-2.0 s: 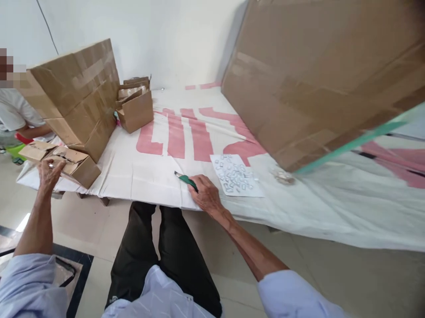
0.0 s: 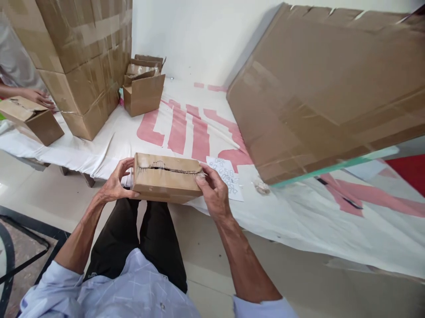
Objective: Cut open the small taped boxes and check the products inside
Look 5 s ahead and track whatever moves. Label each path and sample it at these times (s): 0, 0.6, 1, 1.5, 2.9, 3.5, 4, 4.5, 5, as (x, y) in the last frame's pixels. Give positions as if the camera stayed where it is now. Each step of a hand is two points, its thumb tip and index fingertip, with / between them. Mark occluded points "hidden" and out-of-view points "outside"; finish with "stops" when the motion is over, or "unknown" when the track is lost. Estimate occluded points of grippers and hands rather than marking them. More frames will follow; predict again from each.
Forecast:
green utility knife: hidden hidden hidden (188, 179) (162, 171) (223, 159) hidden hidden hidden
small taped cardboard box: (168, 178) (176, 178) (163, 180) (137, 177) (155, 179) (144, 173) (143, 174) (144, 171) (147, 175)
left hand: (141, 196)/(136, 159) (164, 217)/(154, 163) (145, 199)/(140, 164) (107, 187)/(105, 157) (137, 197)/(128, 161) (124, 189)/(113, 162) (124, 190)/(119, 160) (126, 190)/(120, 150) (127, 192)/(122, 154)
right hand: (196, 176)/(197, 166) (204, 174)/(202, 168) (195, 179)/(194, 169) (192, 179)/(188, 169) (160, 173)/(154, 166) (214, 163)/(211, 163) (186, 164)/(183, 158) (165, 168)/(163, 165) (152, 147)/(148, 149)

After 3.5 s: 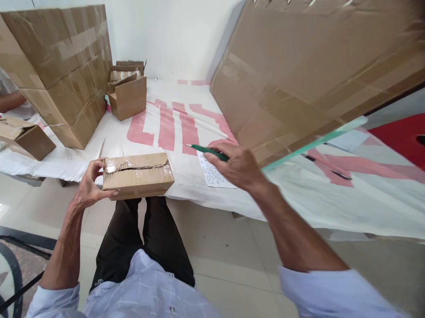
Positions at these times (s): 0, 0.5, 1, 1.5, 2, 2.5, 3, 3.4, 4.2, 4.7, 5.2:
green utility knife: (211, 152) hidden hidden hidden (189, 175) stops
small taped cardboard box: (137, 176) (138, 177) (137, 174) (141, 177) (144, 180) (145, 181) (147, 183) (149, 185) (148, 187) (144, 182) (136, 170)
left hand: (118, 194)/(105, 169) (119, 195)/(111, 167) (121, 195)/(110, 157) (122, 197)/(113, 160) (124, 201)/(118, 163) (125, 201)/(121, 164) (124, 204)/(122, 166) (126, 207)/(124, 169) (126, 208)/(124, 171) (123, 196)/(122, 164) (119, 184)/(113, 153)
right hand: (200, 157)/(199, 157) (174, 162)/(171, 156) (155, 168)/(153, 166) (141, 149)/(137, 152) (145, 149)/(159, 151) (133, 153)/(140, 157) (135, 152)/(144, 154) (133, 159)/(144, 162) (148, 166)/(157, 167) (148, 152)/(153, 153) (250, 143)/(247, 146)

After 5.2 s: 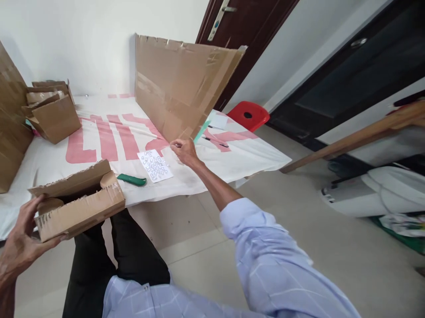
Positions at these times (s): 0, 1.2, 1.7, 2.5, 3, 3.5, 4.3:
small taped cardboard box: (80, 203) (83, 205) (83, 208) (78, 214) (77, 216) (82, 209) (79, 216)
left hand: (61, 228)/(45, 194) (69, 233)/(49, 195) (68, 237)/(49, 198) (71, 242)/(52, 204) (70, 243)/(52, 204) (67, 241)/(48, 204) (39, 261)/(29, 211)
right hand: (169, 147)/(168, 150) (185, 167)/(184, 165) (142, 173)/(138, 172) (89, 194)/(89, 198) (93, 186)/(97, 195) (113, 174)/(118, 181) (128, 202)/(125, 195)

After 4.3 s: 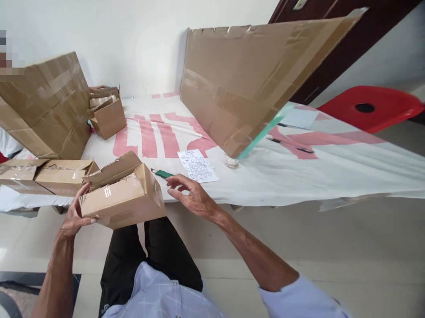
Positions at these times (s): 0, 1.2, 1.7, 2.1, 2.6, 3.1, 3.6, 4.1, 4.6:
small taped cardboard box: (124, 194) (115, 153) (101, 150) (91, 148) (91, 148) (96, 149) (102, 141) (127, 152) (128, 155)
small taped cardboard box: (66, 176) (66, 176) (74, 180) (94, 184) (106, 181) (108, 185) stops
left hand: (96, 219)/(89, 184) (91, 198)/(91, 189) (93, 196)/(91, 179) (103, 202)/(104, 184) (82, 175)/(78, 172) (88, 157)/(95, 149) (95, 153)/(106, 148) (124, 165)/(128, 154) (124, 165)/(122, 156)
right hand: (168, 190)/(164, 184) (127, 171)/(139, 148) unknown

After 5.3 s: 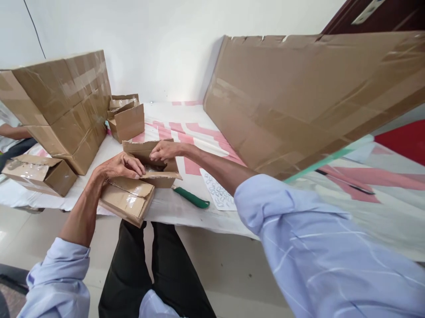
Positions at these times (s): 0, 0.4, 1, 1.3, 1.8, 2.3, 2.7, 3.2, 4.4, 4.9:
small taped cardboard box: (152, 165) (152, 165) (156, 153) (157, 170) (158, 168) (155, 171) (154, 173) (154, 173) (154, 173) (149, 170)
red snack packet: hidden hidden (145, 149) (148, 151) (152, 152) (149, 145) (145, 132) (143, 118) (124, 112) (123, 123)
left hand: (140, 179)/(140, 176) (141, 182)/(145, 174) (144, 160)/(142, 159) (143, 168)/(136, 165) (139, 163)/(138, 153) (140, 150)/(135, 134) (137, 154)/(135, 124) (134, 120)/(126, 125) (120, 128)/(113, 115) (118, 127)/(111, 120)
right hand: (149, 160)/(152, 163) (151, 174)/(152, 171) (156, 156)/(159, 159) (154, 163)/(161, 165) (165, 154)/(161, 158) (160, 144)/(162, 150) (157, 126)/(165, 131) (164, 113)/(161, 123) (151, 125)/(151, 116) (168, 155)/(169, 163)

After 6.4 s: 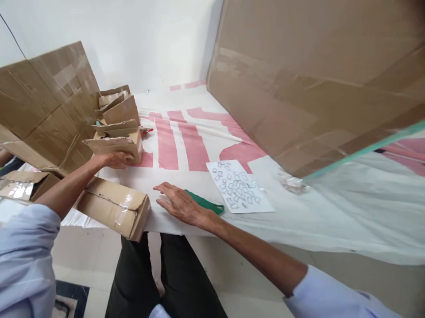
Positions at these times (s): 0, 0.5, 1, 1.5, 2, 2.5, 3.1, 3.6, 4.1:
small taped cardboard box: (118, 145) (115, 129) (115, 134) stops
small taped cardboard box: (114, 208) (114, 208) (114, 208) (131, 206) (156, 206) (161, 211) (165, 209) (166, 209) (168, 209)
left hand: (125, 170)/(132, 163) (128, 152)/(130, 141) (109, 168)/(111, 154) (105, 212)/(100, 187) (131, 244)/(113, 187) (156, 261)/(133, 200) (171, 259)/(150, 200) (172, 259)/(154, 201) (172, 259)/(156, 199)
right hand: (158, 200)/(150, 192) (175, 213)/(166, 205) (189, 223)/(180, 214) (163, 240)/(166, 205) (186, 221)/(187, 195) (224, 204)/(220, 186) (165, 222)/(157, 220) (161, 217)/(159, 219) (165, 209)/(160, 209)

